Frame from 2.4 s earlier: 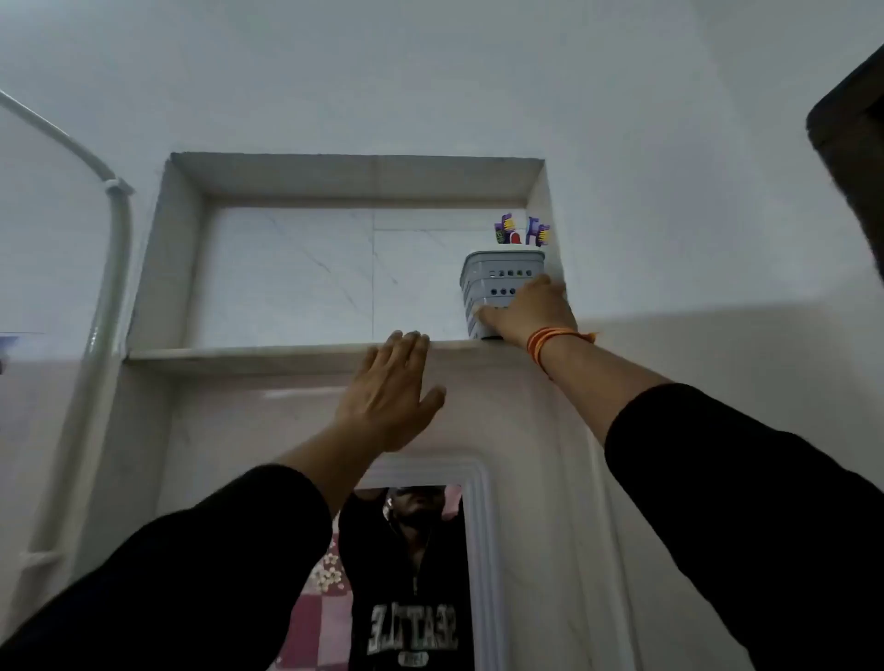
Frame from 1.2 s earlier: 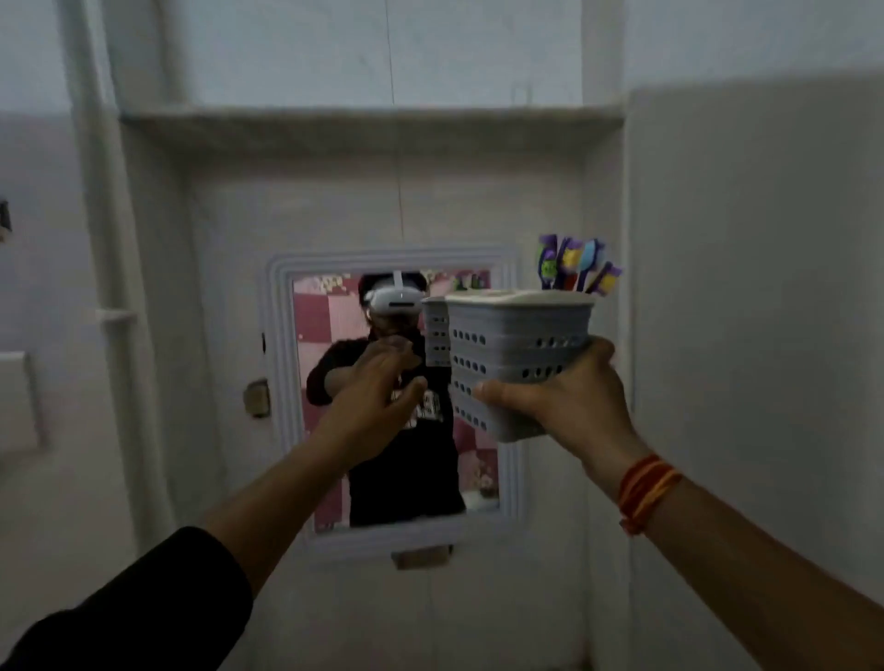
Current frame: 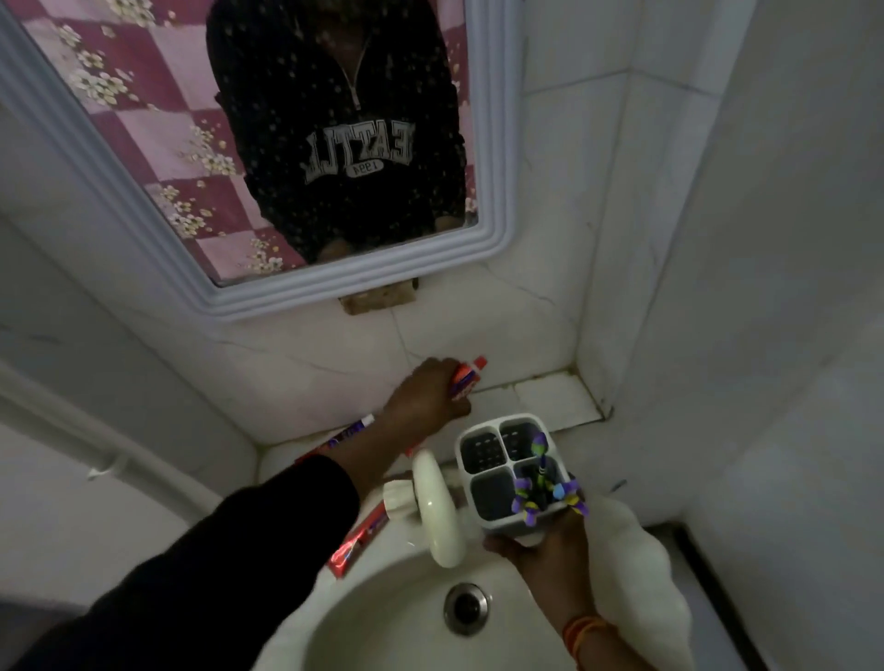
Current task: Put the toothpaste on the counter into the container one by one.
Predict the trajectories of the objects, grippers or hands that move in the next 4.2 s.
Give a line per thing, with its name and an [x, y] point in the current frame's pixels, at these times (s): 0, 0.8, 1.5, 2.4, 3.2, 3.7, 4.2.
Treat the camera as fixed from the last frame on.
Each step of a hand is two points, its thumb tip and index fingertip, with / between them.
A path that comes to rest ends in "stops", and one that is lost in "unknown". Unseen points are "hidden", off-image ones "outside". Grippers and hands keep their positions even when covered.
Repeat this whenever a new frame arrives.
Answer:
red toothpaste tube with red cap: [459, 385] [516, 429] [535, 428] stops
small red toothpaste tube: hidden [409, 446] [476, 404] [518, 441] stops
left hand: [471, 408]/[461, 377] [451, 388]/[436, 393] [485, 414]/[477, 386] [366, 449]/[372, 435] unknown
right hand: [478, 549]/[520, 489] [496, 550]/[535, 476] [498, 545]/[529, 494] [490, 546]/[521, 494] [511, 537]/[527, 505] [514, 533]/[530, 493] [492, 545]/[525, 489]

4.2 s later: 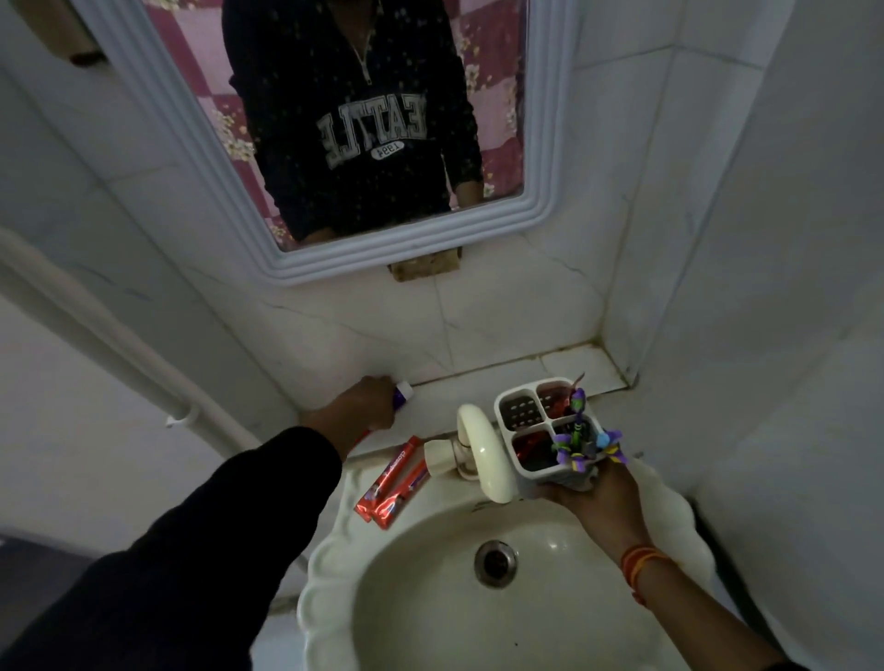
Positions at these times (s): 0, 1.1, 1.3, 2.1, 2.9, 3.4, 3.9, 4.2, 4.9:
red and blue toothpaste tube with white cap: [385, 405] [520, 403] [508, 394] [512, 396] [510, 393] [520, 408] stops
small red toothpaste tube: [388, 477] [388, 477] [388, 477] [407, 453] [417, 402] [536, 395] [542, 461] [528, 449] [531, 448]
small red toothpaste tube: [402, 493] [402, 493] [402, 493] [402, 493] [402, 493] [402, 493] [402, 493] [402, 493] [401, 440]
left hand: [383, 419]/[382, 395] [545, 384]/[536, 376] [476, 359]/[462, 376] [415, 486]/[399, 444] [428, 413]/[427, 382] [523, 391]/[530, 380] [550, 452]/[548, 430] [467, 367]/[467, 371] [426, 440]/[399, 446]

